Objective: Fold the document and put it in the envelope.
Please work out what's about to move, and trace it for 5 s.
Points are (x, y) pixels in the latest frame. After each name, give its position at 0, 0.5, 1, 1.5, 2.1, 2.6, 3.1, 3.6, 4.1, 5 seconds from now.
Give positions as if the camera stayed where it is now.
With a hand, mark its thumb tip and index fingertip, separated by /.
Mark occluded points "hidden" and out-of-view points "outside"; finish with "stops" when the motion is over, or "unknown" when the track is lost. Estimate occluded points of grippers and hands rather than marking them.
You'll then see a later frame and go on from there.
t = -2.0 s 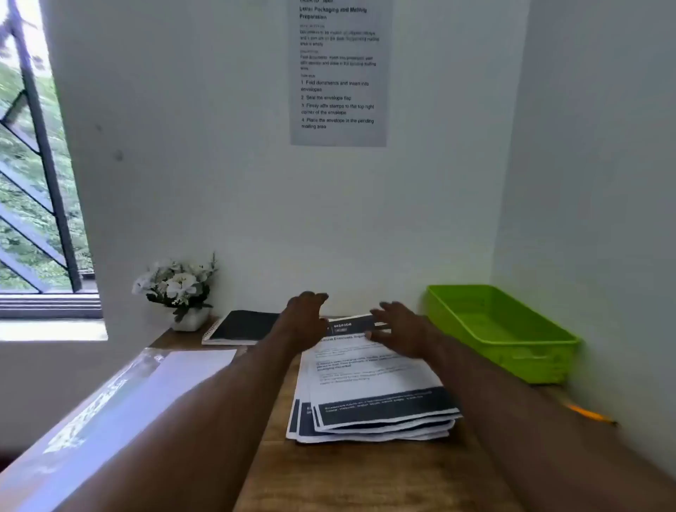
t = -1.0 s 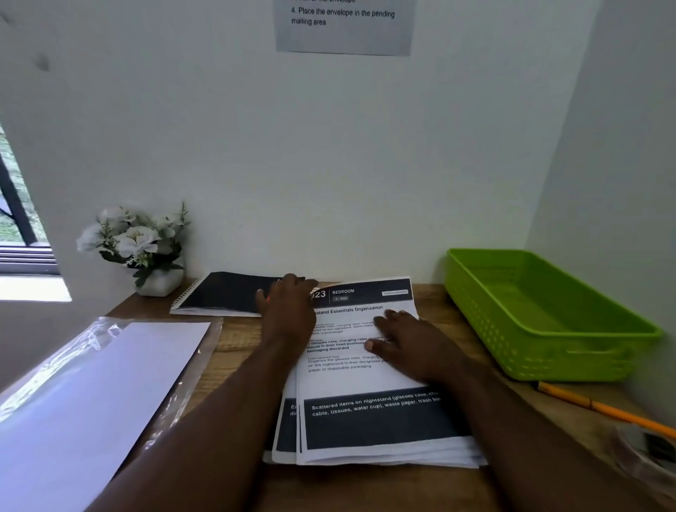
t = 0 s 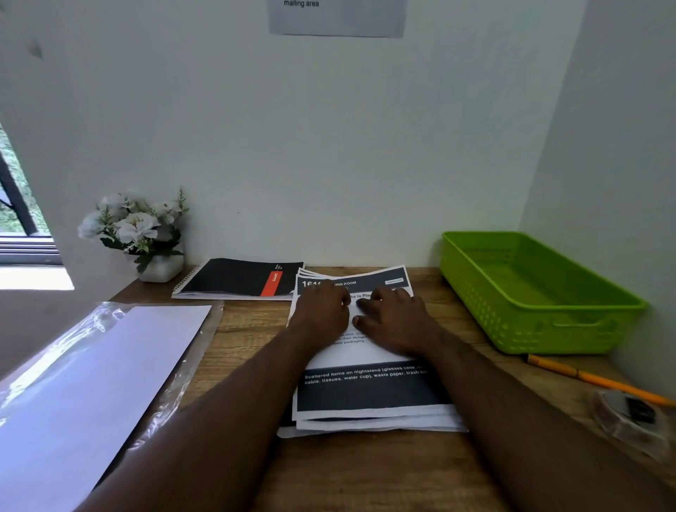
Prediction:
printed document sheet: (361, 354) (358, 354) (369, 351) (368, 341) (368, 338) (358, 334) (366, 330) (352, 331) (353, 330) (352, 319)
left hand: (342, 301)/(348, 296) (335, 302)/(342, 298) (323, 300)/(323, 297) (340, 282)/(343, 275) (349, 309)/(350, 299) (349, 310)/(351, 291) (349, 309)/(357, 291) (314, 309)/(311, 288) (340, 302)/(328, 282) (338, 300)/(345, 302)
right hand: (355, 317)/(359, 307) (359, 308)/(360, 305) (407, 301)/(409, 299) (388, 298)/(386, 274) (387, 316)/(376, 321) (366, 314)/(358, 297) (387, 298)/(384, 278) (370, 308)/(366, 294) (370, 309)/(368, 299) (366, 321)/(364, 316)

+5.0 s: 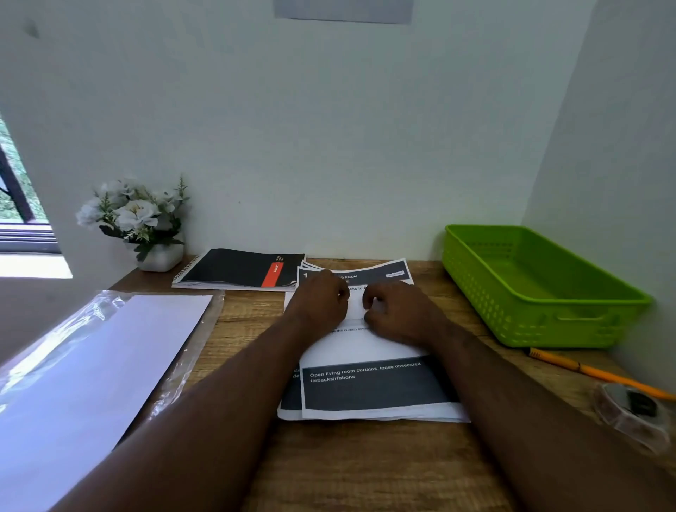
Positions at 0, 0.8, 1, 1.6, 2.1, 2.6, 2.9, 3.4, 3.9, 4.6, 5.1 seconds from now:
printed document sheet: (355, 310) (373, 307) (362, 309) (337, 315) (386, 318) stops
white envelope: (102, 367) (102, 367) (102, 367) (102, 367) (83, 398) (83, 375) (297, 213) (317, 269) (281, 272) (274, 278) (269, 276)
left hand: (340, 291)/(346, 294) (346, 297)/(348, 285) (360, 300)/(355, 285) (285, 311)/(279, 281) (201, 333)/(183, 311) (208, 247)/(207, 251) (232, 116)/(243, 128) (293, 279)/(276, 257) (279, 272)/(279, 258) (228, 239)/(289, 247) (236, 237)/(283, 252)
right hand: (369, 312)/(366, 308) (414, 303)/(412, 303) (372, 296)/(371, 277) (367, 302)/(367, 285) (270, 340)/(264, 319) (286, 301)/(282, 286) (310, 292)/(301, 267) (320, 316)/(328, 259) (329, 307)/(320, 279) (324, 312)/(314, 281) (319, 286)/(341, 273)

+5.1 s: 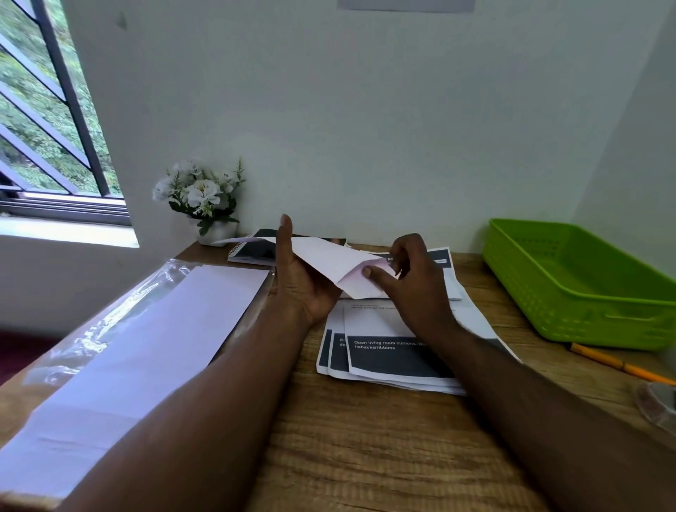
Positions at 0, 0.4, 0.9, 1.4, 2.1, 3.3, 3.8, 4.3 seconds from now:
printed document sheet: (451, 288) (451, 288) (451, 288) (451, 288) (401, 289) (415, 293) (391, 310) (376, 290)
white envelope: (320, 254) (312, 252) (325, 257) (299, 254) (302, 249) (287, 246) (302, 246) (294, 245)
left hand: (297, 216)/(334, 233) (297, 216)/(333, 228) (309, 217)/(348, 238) (249, 211)/(289, 218) (280, 218)/(314, 226) (254, 219)/(291, 225) (278, 218)/(319, 232) (271, 220)/(306, 229)
right hand: (366, 266)/(388, 256) (339, 292)/(337, 259) (329, 321)/(335, 246) (335, 344)/(330, 288) (392, 296)/(405, 273) (421, 285)/(409, 285) (388, 270)/(396, 273) (382, 283)/(384, 246)

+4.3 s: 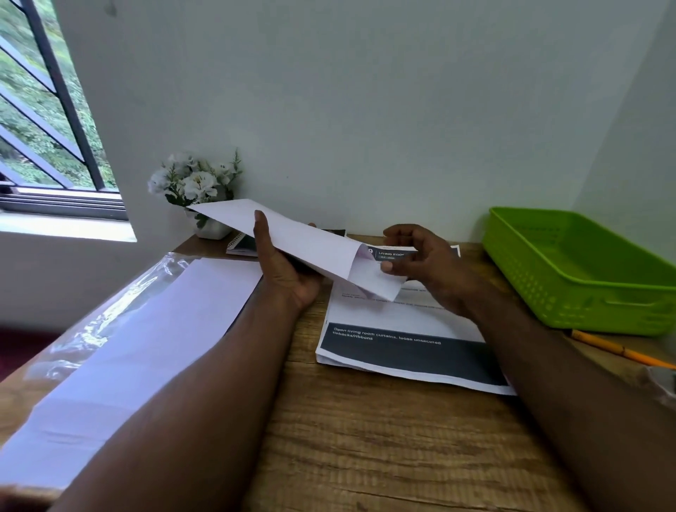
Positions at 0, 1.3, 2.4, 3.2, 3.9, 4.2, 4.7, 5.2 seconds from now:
white envelope: (294, 236) (360, 250) (361, 248) (373, 250) (390, 222) (374, 257) (372, 302) (375, 306)
left hand: (270, 211)/(305, 220) (342, 247)/(327, 226) (351, 305)/(352, 297) (386, 309)/(378, 294) (289, 200)/(301, 201) (287, 248)/(284, 225) (321, 268)/(314, 253) (401, 299)/(380, 272)
right hand: (383, 273)/(384, 235) (369, 311)/(370, 300) (390, 307)/(387, 301) (395, 279)/(405, 248) (464, 220)/(498, 208) (443, 250)/(460, 221) (396, 291)/(393, 273) (393, 292)/(384, 273)

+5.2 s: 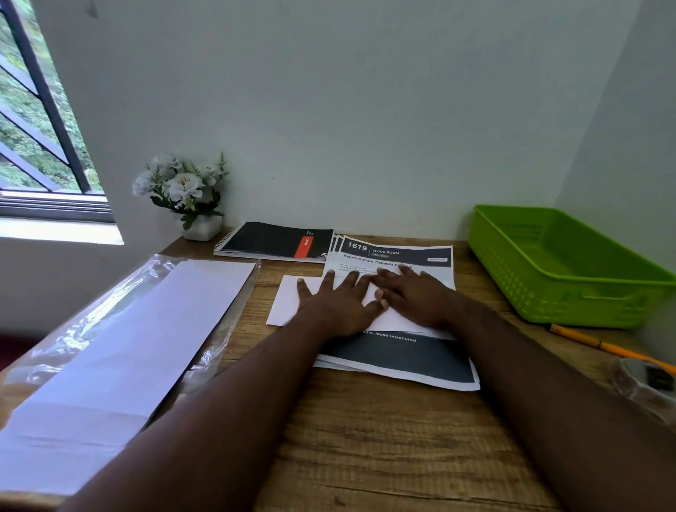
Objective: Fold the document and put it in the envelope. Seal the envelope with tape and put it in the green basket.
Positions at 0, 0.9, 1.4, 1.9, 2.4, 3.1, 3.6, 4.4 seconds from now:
white envelope: (359, 304) (370, 308) (359, 306) (389, 320) (372, 306) stops
roll of stamp tape: (645, 384) (645, 384) (645, 384) (645, 384) (645, 381) (383, 253) (379, 259) (350, 258)
small red stamp: hidden hidden hidden hidden hidden hidden (378, 252) (410, 241)
left hand: (385, 297)/(366, 271) (375, 293)/(371, 271) (340, 292)/(336, 271) (375, 286)/(378, 265) (555, 362)/(553, 327) (404, 277)/(392, 224) (392, 280)/(367, 214) (363, 277)/(359, 244)
right hand: (378, 290)/(370, 272) (380, 299)/(383, 272) (391, 309)/(395, 274) (410, 299)/(417, 284) (629, 405)/(599, 343) (381, 258)/(397, 210) (377, 287)/(385, 226) (411, 240)/(410, 229)

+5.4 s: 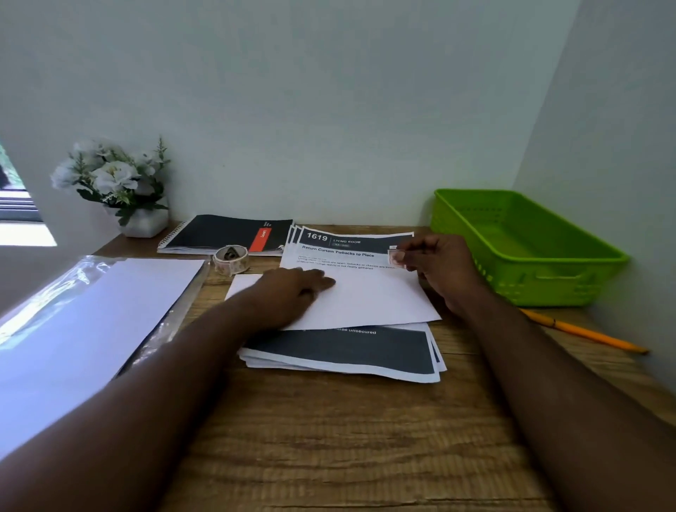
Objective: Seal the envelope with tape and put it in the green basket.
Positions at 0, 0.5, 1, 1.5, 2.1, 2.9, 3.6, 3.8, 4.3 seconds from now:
small red stamp: (396, 257) (404, 267) (401, 278) stops
left hand: (311, 290)/(333, 274) (392, 283)/(381, 278) (385, 290)/(392, 277) (396, 290)/(400, 272) (396, 292)/(399, 285) (396, 293)/(397, 285) (392, 286)/(398, 270) (393, 287)/(392, 270) (395, 292)/(383, 246)
right hand: (393, 259)/(398, 252) (399, 268)/(404, 262) (395, 277)/(398, 269) (397, 281)/(399, 274) (395, 282)/(397, 276) (390, 276)/(410, 277) (404, 293)/(417, 286) (399, 290)/(413, 290) (386, 269)/(413, 274)

